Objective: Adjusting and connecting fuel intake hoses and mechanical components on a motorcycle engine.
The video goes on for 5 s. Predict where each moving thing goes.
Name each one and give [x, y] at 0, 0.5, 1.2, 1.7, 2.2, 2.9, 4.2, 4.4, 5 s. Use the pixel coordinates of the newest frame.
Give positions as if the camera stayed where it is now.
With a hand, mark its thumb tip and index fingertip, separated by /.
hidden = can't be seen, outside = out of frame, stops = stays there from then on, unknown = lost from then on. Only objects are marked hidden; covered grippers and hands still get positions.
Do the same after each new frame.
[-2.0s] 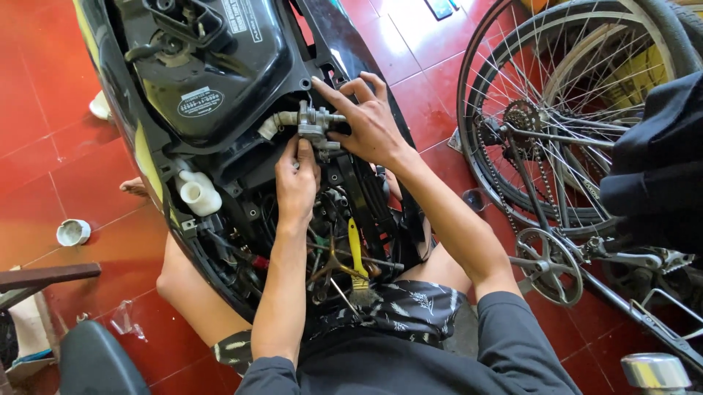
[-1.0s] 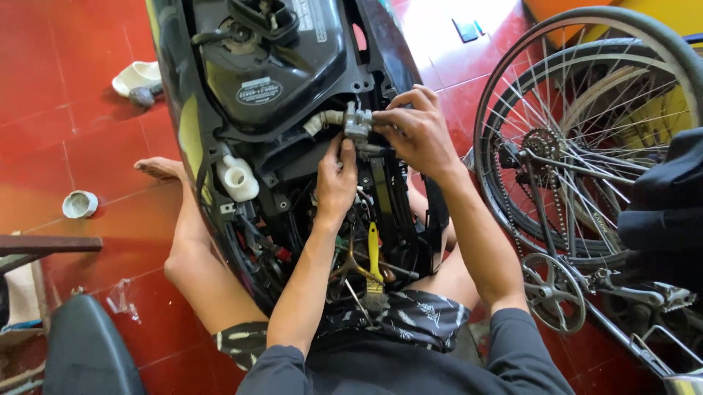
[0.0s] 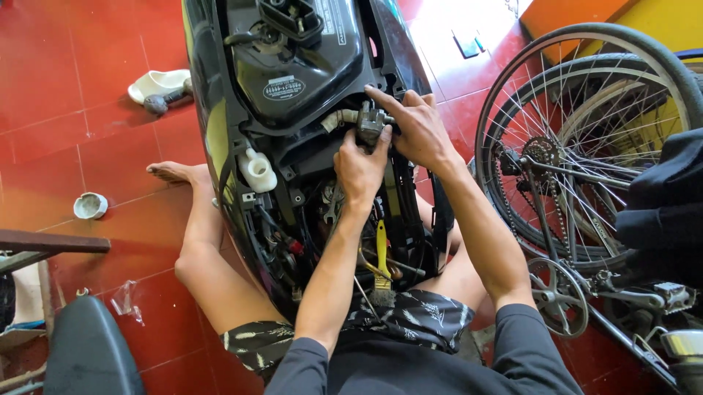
small silver bolt: hidden hidden hidden [361, 179] [371, 199] [368, 221] [385, 238] [388, 240] [377, 238]
left hand: [390, 131]/[367, 134] [394, 127]/[371, 139] [392, 129]/[369, 137] [333, 152]/[371, 147] [366, 195]/[379, 182] [365, 225]/[374, 209] [379, 235]/[381, 230] [381, 239]/[385, 241] [365, 228]/[377, 247]
right hand: [392, 133]/[372, 85] [395, 126]/[376, 77] [399, 128]/[373, 75] [393, 182]/[392, 169] [375, 195]/[370, 189] [379, 215]/[378, 211] [394, 239]/[390, 231] [398, 239]/[393, 230] [379, 245]/[389, 215]

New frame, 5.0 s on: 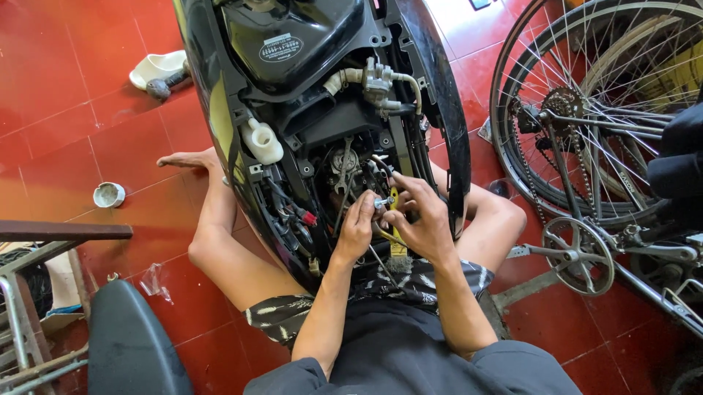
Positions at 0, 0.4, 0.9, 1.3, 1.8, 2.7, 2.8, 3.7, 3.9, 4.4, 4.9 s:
small silver bolt: [382, 203] [376, 203] [379, 199] [377, 193] [359, 79] hidden hidden hidden hidden hidden hidden
left hand: [370, 195]/[383, 214] [371, 192]/[379, 218] [370, 192]/[380, 217] [365, 186]/[374, 212] [343, 84]/[353, 97] [351, 64]/[353, 78] [352, 64]/[354, 77] [384, 79]/[366, 60] [384, 81]/[367, 62] [393, 80]/[368, 66] [391, 79]/[367, 65]
right hand: [384, 208]/[392, 176] [391, 201]/[379, 196] [382, 198]/[382, 167] [398, 184]/[388, 180] [384, 107]/[403, 59] [369, 101]/[397, 67] [367, 100]/[396, 67] [373, 103]/[396, 66] [380, 109]/[399, 64] [391, 104]/[403, 75] [423, 92]/[420, 61]

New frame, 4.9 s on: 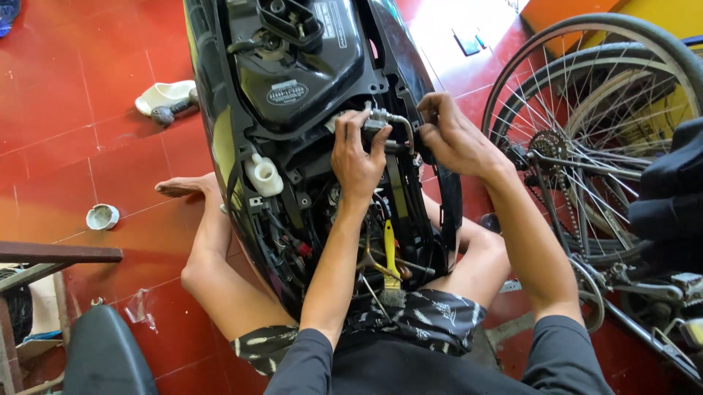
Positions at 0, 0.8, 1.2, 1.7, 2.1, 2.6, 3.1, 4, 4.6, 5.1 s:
right hand: [421, 138]/[419, 110] [392, 120]/[394, 108] [392, 120]/[391, 115] [391, 119]/[391, 115] [391, 117]/[391, 115] [396, 117]/[384, 108] [404, 122]/[382, 109] [396, 127]/[386, 104] [395, 118]/[392, 113] [394, 116]/[391, 111]

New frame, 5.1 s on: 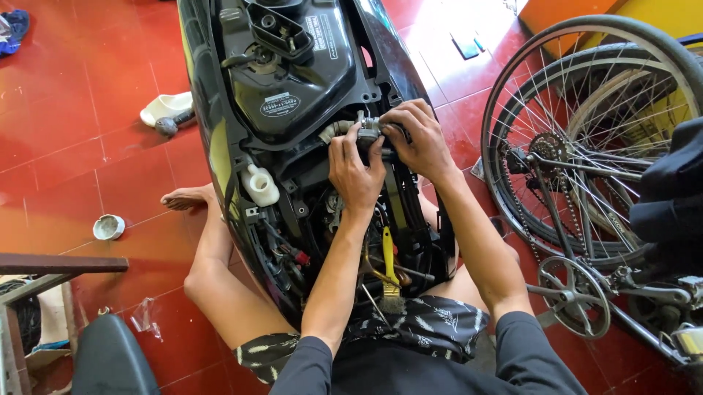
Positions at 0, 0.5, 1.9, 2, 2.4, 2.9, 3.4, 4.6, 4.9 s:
left hand: [385, 136]/[360, 122] [386, 138]/[363, 123] [383, 137]/[362, 121] [383, 137]/[361, 122] [384, 138]/[363, 121] [382, 138]/[362, 122] [383, 138]/[362, 121] [389, 143]/[371, 115] [378, 151]/[360, 124]
right hand: [385, 123]/[383, 117] [385, 120]/[387, 118] [377, 116]/[379, 122] [377, 116]/[380, 122] [379, 120]/[382, 122] [380, 124]/[382, 120] [379, 126]/[381, 120] [412, 162]/[410, 156] [422, 229]/[420, 224]

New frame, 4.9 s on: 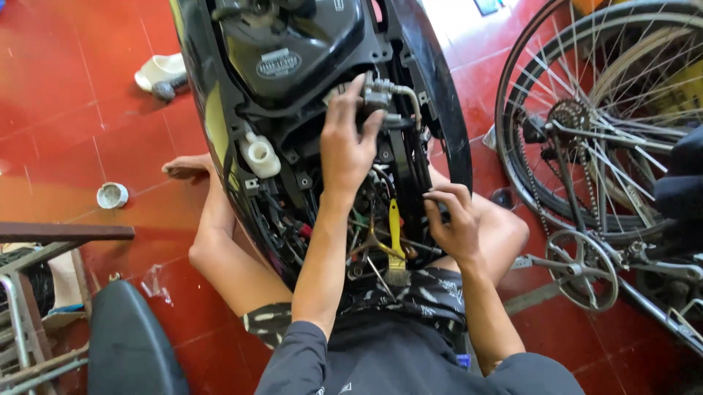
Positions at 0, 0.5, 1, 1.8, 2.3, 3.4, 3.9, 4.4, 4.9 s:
T-handle socket wrench: [422, 247] hidden hidden [342, 205] [360, 180] [498, 230] [494, 228] [493, 251] [457, 242]
silver open-end wrench: hidden [337, 169] [337, 169] [337, 169] [337, 169] [337, 169] [351, 162] [335, 183] [345, 145]
left hand: [382, 111]/[363, 79] [348, 221]/[350, 210] [373, 247]/[368, 229] [367, 247]/[371, 242] [362, 246]/[371, 233] [362, 221]/[359, 206] [348, 190]/[341, 169] [339, 197]/[341, 183] [347, 165]/[352, 151]
right hand: [426, 198]/[424, 192] [387, 234]/[387, 227] [392, 225]/[389, 217] [354, 213]/[361, 207] [367, 188]/[373, 186] [517, 235]/[499, 223] [545, 231]/[522, 172] [551, 251]/[485, 222] [511, 233]/[456, 218]

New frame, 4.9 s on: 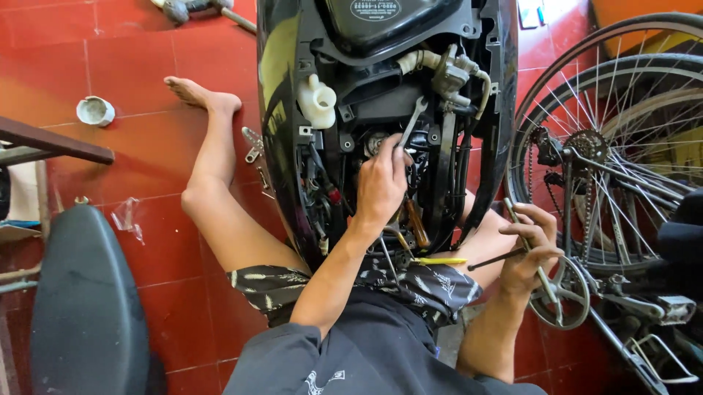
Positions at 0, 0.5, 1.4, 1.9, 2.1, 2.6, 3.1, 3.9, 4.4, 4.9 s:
T-handle socket wrench: [521, 252] [503, 246] [419, 164] [429, 134] [431, 141] [420, 142] [416, 129] [421, 146] [430, 122] [439, 169]
silver open-end wrench: [410, 126] [428, 122] [442, 132] hidden hidden hidden hidden hidden hidden hidden
left hand: [400, 148]/[407, 136] [418, 144]/[429, 134] [418, 142]/[412, 151] [423, 114]/[429, 104] [426, 107]/[424, 107] [418, 104]/[432, 81] [420, 100]/[422, 105] [431, 103]/[437, 80] [435, 87]/[443, 87] [437, 96]/[434, 76]
right hand: [564, 254]/[497, 228] [537, 244]/[481, 223] [419, 172]/[422, 154] [428, 128]/[431, 130] [431, 122]/[431, 128] [426, 119]/[431, 103] [424, 117]/[430, 102] [428, 124]/[432, 112] [427, 116]/[433, 107] [436, 160]/[435, 154]

